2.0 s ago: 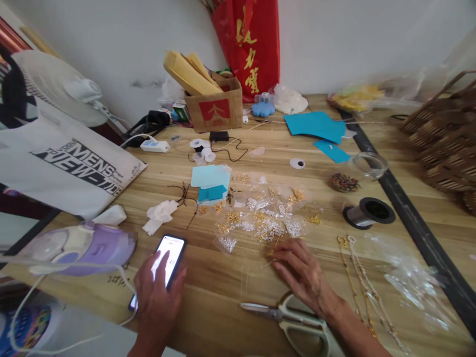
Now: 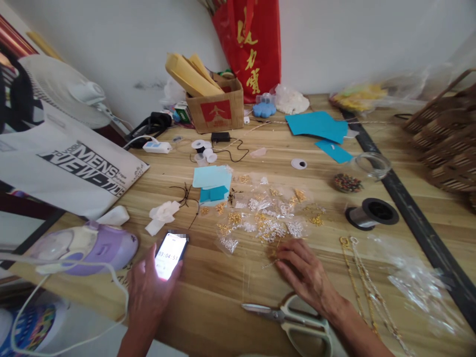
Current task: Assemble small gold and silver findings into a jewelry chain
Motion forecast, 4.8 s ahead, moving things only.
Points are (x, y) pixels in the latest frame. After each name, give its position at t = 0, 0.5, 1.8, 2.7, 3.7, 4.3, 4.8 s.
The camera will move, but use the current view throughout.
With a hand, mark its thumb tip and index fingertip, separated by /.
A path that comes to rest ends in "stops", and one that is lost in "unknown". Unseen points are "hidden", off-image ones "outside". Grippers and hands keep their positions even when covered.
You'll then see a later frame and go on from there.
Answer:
thin beaded wire strand: hidden hidden hidden (278, 259) (284, 254) (284, 253) (285, 250)
left hand: (176, 259)/(152, 246) (177, 257)/(153, 244) (274, 243)/(282, 243) (269, 267)/(267, 266) (264, 256)/(266, 265) (261, 252)/(270, 255) (263, 251)/(265, 258)
right hand: (281, 262)/(275, 261) (281, 263)/(276, 262) (283, 260)/(278, 259) (295, 255)/(289, 255) (307, 252)/(303, 257) (306, 252)/(304, 259) (309, 249)/(303, 250)

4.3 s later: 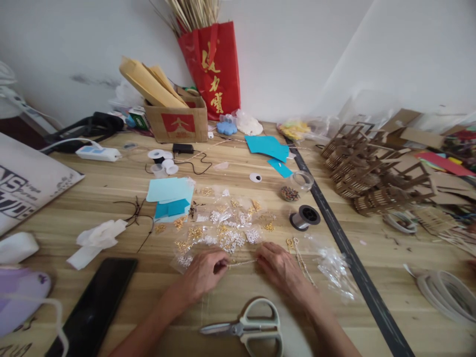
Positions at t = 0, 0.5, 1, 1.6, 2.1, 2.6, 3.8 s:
left hand: (222, 265)/(230, 267) (223, 264)/(226, 271) (223, 261)/(227, 267) (223, 262)/(228, 267) (225, 265)/(226, 271) (223, 267)/(225, 273) (226, 271)/(227, 278)
right hand: (261, 258)/(259, 265) (263, 255)/(258, 256) (265, 254)/(260, 256) stops

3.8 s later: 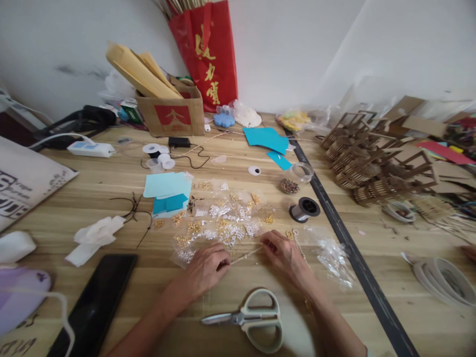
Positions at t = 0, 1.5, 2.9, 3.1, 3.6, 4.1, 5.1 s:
left hand: (226, 264)/(227, 271) (215, 266)/(215, 274) (197, 242)/(202, 241) (197, 242)/(201, 241) (218, 245)/(222, 247) (221, 239)/(221, 245) (234, 267)/(237, 275)
right hand: (266, 244)/(261, 247) (254, 291)/(235, 286) (221, 340)/(221, 332) (225, 347)/(223, 340) (224, 349)/(224, 343) (225, 335)/(224, 330) (237, 277)/(231, 262)

